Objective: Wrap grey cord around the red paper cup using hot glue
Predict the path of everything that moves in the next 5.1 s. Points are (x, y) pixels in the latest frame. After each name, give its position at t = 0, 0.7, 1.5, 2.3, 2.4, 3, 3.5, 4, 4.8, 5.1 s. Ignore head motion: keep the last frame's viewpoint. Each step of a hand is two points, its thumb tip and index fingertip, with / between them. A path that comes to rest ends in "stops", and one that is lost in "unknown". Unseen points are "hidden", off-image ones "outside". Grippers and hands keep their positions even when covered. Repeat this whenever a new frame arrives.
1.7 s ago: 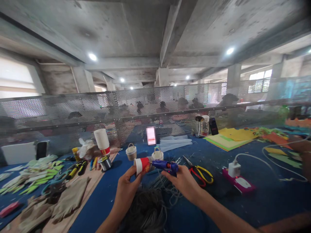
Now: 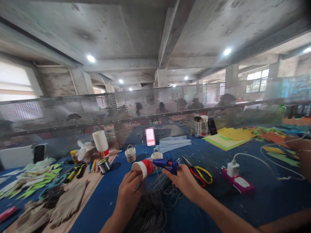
red and white paper cup: (143, 169) (142, 169) (139, 166) (139, 167) (139, 167) (141, 167) (142, 168) (143, 169) (145, 175) (149, 179)
blue hot glue gun: (167, 165) (167, 164) (164, 168) (163, 170) (163, 170) (167, 161) (187, 167) (190, 172) (193, 172) (193, 172)
left hand: (143, 177)/(146, 179) (141, 178)/(146, 179) (141, 173)/(142, 170) (142, 172)/(142, 167) (142, 172)/(142, 168) (143, 173)/(143, 169) (143, 173)/(142, 169) (142, 173)/(144, 168) (145, 175)/(149, 173) (149, 179)/(152, 179)

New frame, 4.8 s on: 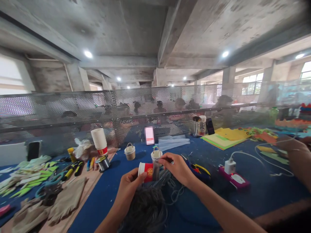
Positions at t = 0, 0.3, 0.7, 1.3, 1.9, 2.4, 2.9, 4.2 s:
red and white paper cup: (147, 172) (151, 176) (154, 178) (153, 177) (152, 176) (152, 176) (153, 177) (151, 174)
left hand: (147, 172)/(150, 170) (152, 176)/(153, 176) (154, 179)/(155, 180) (153, 179)/(154, 179) (152, 179)/(154, 176) (151, 181)/(153, 177) (152, 182)/(154, 179) (148, 172)/(149, 175)

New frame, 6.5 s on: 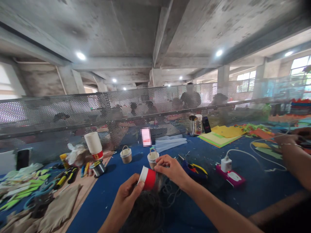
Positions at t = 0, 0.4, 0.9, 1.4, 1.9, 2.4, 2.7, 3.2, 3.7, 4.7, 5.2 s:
red and white paper cup: (150, 179) (150, 179) (148, 178) (148, 179) (148, 179) (149, 180) (149, 180) (150, 181) (147, 175) (143, 174) (143, 175)
left hand: (144, 182)/(143, 190) (145, 181)/(144, 189) (143, 181)/(143, 189) (143, 181)/(143, 189) (143, 181)/(142, 189) (144, 180)/(143, 189) (143, 181)/(143, 190) (144, 182)/(146, 188) (140, 178)/(144, 179) (139, 173)/(143, 169) (140, 175)/(144, 171)
right hand: (155, 168)/(157, 169) (156, 166)/(157, 168) (156, 166)/(158, 167) (156, 167)/(158, 169) (157, 164)/(159, 167) (156, 165)/(159, 167) (156, 167)/(158, 169) (155, 170)/(158, 172) (163, 154)/(160, 161) (150, 186)/(151, 164) (156, 171)/(150, 162)

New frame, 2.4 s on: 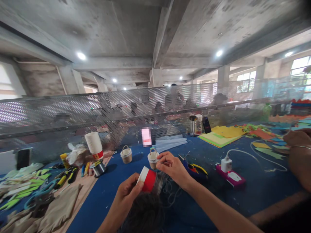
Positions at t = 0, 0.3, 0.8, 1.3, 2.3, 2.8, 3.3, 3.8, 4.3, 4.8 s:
red and white paper cup: (149, 180) (149, 180) (150, 180) (147, 174) (143, 174) (144, 175) (146, 178) (147, 182) (150, 185) (151, 186)
left hand: (144, 180)/(144, 189) (144, 181)/(143, 190) (144, 182)/(146, 188) (141, 178)/(144, 179) (139, 173)/(143, 169) (141, 175)/(145, 171) (142, 177)/(147, 174) (147, 179)/(150, 180) (151, 183)/(153, 182) (150, 184)/(154, 182)
right hand: (157, 165)/(159, 167) (156, 167)/(158, 169) (155, 170)/(158, 172) (164, 154)/(160, 161) (150, 186)/(151, 164) (156, 171)/(150, 162) (157, 171)/(154, 169) (160, 159)/(158, 162) (161, 157)/(160, 160) (161, 160)/(160, 163)

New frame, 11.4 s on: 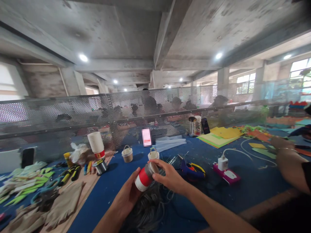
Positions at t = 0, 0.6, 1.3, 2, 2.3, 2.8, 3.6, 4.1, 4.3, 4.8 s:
red and white paper cup: (146, 177) (146, 175) (144, 173) (145, 171) (143, 168) (143, 168) (147, 169) (146, 172) (147, 171) (138, 164)
left hand: (142, 169)/(145, 169) (141, 169)/(145, 169) (139, 169)/(142, 167) (139, 168)/(142, 167) (138, 167)/(140, 166) (137, 167)/(140, 165) (144, 173)/(146, 172) (143, 173)/(145, 171) (143, 175)/(145, 177) (138, 170)/(138, 168)
right hand: (155, 176)/(150, 161) (153, 175)/(151, 160) (152, 174)/(155, 154) (153, 172)/(157, 156) (157, 163)/(157, 155) (153, 171)/(154, 159) (154, 168)/(155, 157) (159, 162)/(154, 157) (158, 169)/(152, 164) (159, 170)/(156, 172)

